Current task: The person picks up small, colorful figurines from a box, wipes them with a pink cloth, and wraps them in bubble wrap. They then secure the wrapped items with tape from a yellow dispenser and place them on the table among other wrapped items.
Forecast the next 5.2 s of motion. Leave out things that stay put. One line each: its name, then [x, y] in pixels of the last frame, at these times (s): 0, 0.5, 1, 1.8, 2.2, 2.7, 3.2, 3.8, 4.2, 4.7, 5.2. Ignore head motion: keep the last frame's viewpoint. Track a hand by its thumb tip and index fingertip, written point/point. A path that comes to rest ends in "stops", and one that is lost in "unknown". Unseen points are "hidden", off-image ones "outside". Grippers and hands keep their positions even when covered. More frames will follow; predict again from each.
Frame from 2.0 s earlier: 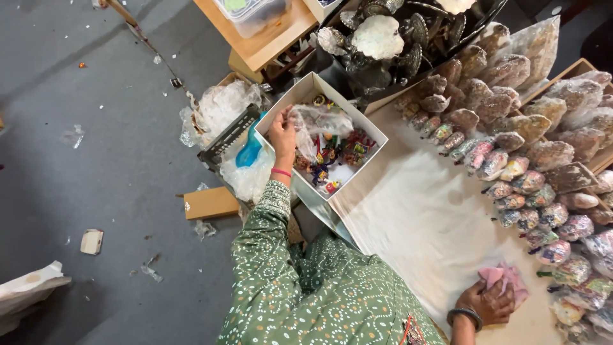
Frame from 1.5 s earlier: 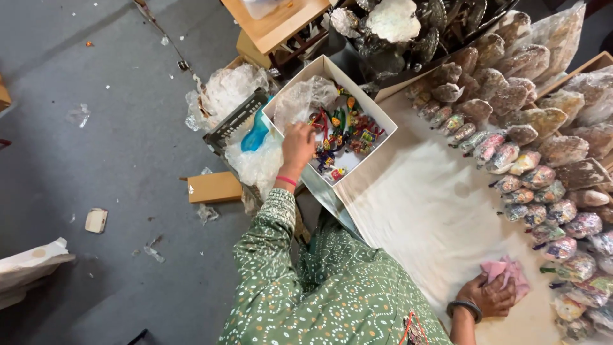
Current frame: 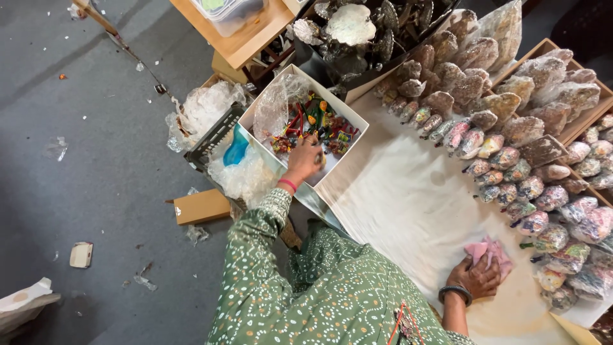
small red, yellow and white figurine: [319, 159] [334, 147] [433, 200] [452, 214] [453, 224] [456, 221] [449, 222] [449, 222] [449, 223] [454, 232] [454, 233]
pink cloth: [489, 257] [488, 251] [451, 209] [470, 239] [459, 228] [475, 239] [450, 237] [449, 237] [486, 254] [454, 244] [453, 244]
left hand: [318, 167]/[320, 159] [328, 152]/[330, 140] [427, 185]/[436, 192] [443, 190]/[450, 201] [444, 201]/[459, 222] [438, 199]/[447, 216] [435, 194]/[438, 216] [440, 208]/[445, 227] [440, 202]/[448, 220] [451, 218]/[449, 232] [451, 214]/[463, 238]
right hand: [469, 257]/[483, 255] [477, 260]/[487, 253] [442, 225]/[448, 220] [462, 246]/[469, 241] [452, 225]/[457, 222] [484, 244]/[482, 240] [445, 240]/[449, 238] [440, 237]/[452, 228] [500, 256]/[500, 244] [450, 240]/[467, 232] [436, 244]/[459, 230]

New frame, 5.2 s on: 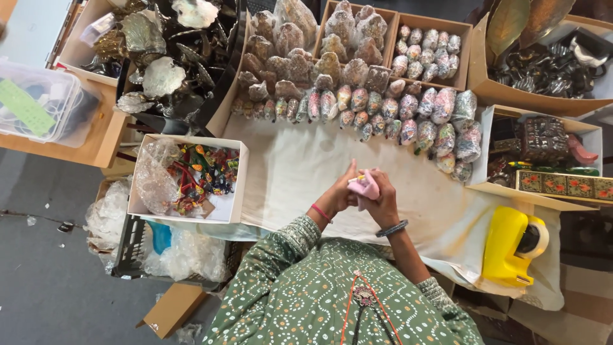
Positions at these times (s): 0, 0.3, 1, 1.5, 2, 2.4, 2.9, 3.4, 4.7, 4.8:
small red, yellow and white figurine: [360, 177] [377, 170] [368, 172] [370, 175] [364, 170] [358, 164] [364, 173] [359, 164] [351, 161] [353, 164]
pink cloth: [364, 187] [386, 181] [381, 184] [388, 186] [380, 188] [395, 183] [371, 169] [368, 179] [377, 192] [378, 181]
left hand: [357, 160]/[377, 173] [370, 176]/[377, 175] [363, 175]/[372, 170] [371, 187]/[373, 170] [361, 176]/[364, 165] [348, 164]/[358, 157] [359, 167]/[370, 163] [350, 159]/[363, 156] [344, 161]/[349, 147] [346, 161]/[353, 148]
right hand: [355, 195]/[362, 172] [384, 175]/[384, 174] [389, 174]/[382, 170] [388, 176]/[388, 164] [378, 178]/[376, 175] [400, 177]/[404, 170] [371, 161]/[372, 147] [360, 176]/[369, 159] [369, 191]/[378, 177] [376, 177]/[385, 163]

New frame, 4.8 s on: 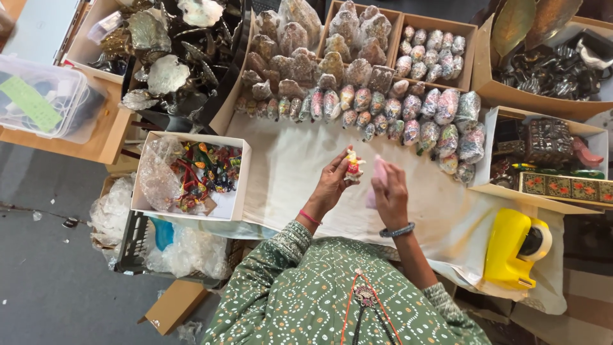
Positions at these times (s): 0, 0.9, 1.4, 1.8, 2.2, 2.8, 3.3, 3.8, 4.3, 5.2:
small red, yellow and white figurine: [352, 164] [350, 161] [360, 166] [361, 164] [359, 166] [350, 175] [350, 181] [347, 178] [352, 176] [358, 172]
pink cloth: [377, 180] [373, 187] [370, 190] [365, 185] [383, 175] [374, 177] [360, 183] [357, 191] [364, 182] [366, 181]
left hand: [345, 161]/[353, 147] [340, 157]/[351, 152] [355, 167]/[358, 153] [350, 164]/[357, 154] [346, 163]/[351, 154] [343, 159]/[360, 161] [348, 167]/[354, 176] [342, 172]/[353, 174] [344, 162]/[355, 182] [349, 162]/[368, 182]
right hand: [376, 176]/[384, 162] [369, 180]/[374, 170] [360, 183]/[370, 179] [366, 181]/[362, 170] [388, 172]/[388, 161] [373, 167]/[374, 161] [359, 165]/[357, 165] [353, 196]/[348, 185] [356, 184]/[354, 165] [366, 188]/[358, 176]

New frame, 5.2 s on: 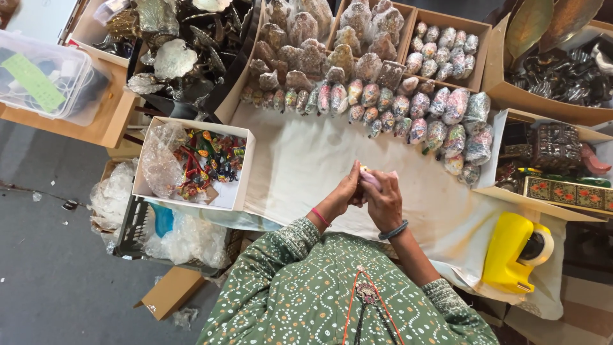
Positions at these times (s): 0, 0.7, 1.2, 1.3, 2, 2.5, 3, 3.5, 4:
small red, yellow and white figurine: [363, 171] [378, 177] [370, 171] [366, 166] [365, 166] [366, 164] [360, 159] stops
pink cloth: [371, 180] [383, 190] [390, 196] [394, 188] [387, 182] [384, 178] [386, 184] [382, 179] [373, 173]
left hand: [354, 160]/[372, 181] [367, 166]/[378, 173] [368, 176]/[372, 169] [365, 173]/[366, 164] [367, 174]/[361, 160] [367, 172]/[363, 159] [355, 164]/[358, 156] [346, 159]/[358, 159] [360, 167]/[354, 159]
right hand: [371, 187]/[363, 175] [375, 177]/[377, 167] [384, 176]/[388, 168] [394, 172]/[396, 167] [383, 179]/[387, 166] [386, 173]/[389, 160] [390, 178]/[392, 165] [377, 189]/[375, 174] [370, 184]/[370, 165]

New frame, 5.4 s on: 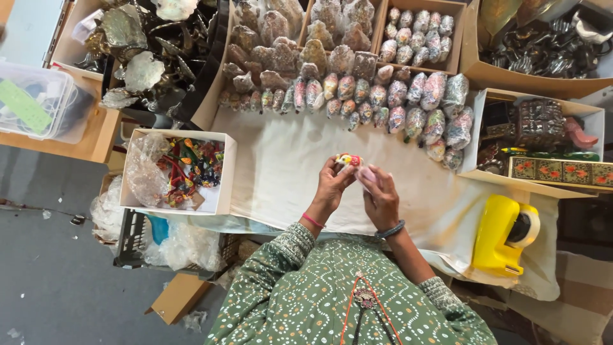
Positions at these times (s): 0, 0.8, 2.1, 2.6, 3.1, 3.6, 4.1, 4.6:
small red, yellow and white figurine: [348, 161] [344, 161] [361, 164] [376, 171] stops
pink cloth: [366, 177] [387, 193] [423, 210] stops
left hand: [352, 168]/[350, 154] [349, 167]/[342, 156] [317, 203]/[323, 199] [315, 201]/[318, 197] [215, 190]/[203, 180] [156, 198]/[145, 195] [176, 175]/[150, 169] [188, 182]/[166, 171]
right hand: [366, 186]/[360, 171] [379, 199]/[381, 186] [351, 170]/[372, 152] [368, 182]/[391, 155] [387, 182]/[394, 178] [383, 178]/[389, 171] stops

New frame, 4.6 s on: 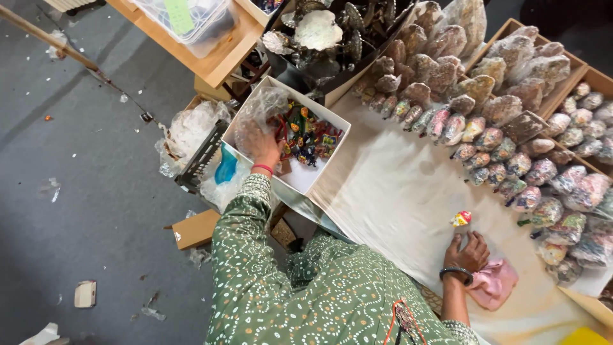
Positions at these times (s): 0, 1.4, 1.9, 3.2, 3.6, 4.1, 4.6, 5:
clear bubble wrap sheet: [259, 117] [409, 238] [403, 231] [386, 230] [383, 227] [384, 225] [378, 214] [348, 182]
torn piece of clear bubble wrap: hidden hidden hidden hidden hidden hidden outside [490, 267]
left hand: [284, 142]/[271, 124] [421, 225]/[435, 216] [388, 189]/[392, 184] [402, 203]/[392, 209] [393, 202]/[384, 208] [398, 195]/[387, 201] [402, 196]/[389, 203] [351, 147]/[351, 152]
right hand: [458, 236]/[467, 232] [446, 243]/[419, 224] [441, 242]/[442, 241] [393, 210]/[394, 213] [388, 224]/[391, 231] [400, 254]/[408, 259] outside [513, 284]/[516, 285]

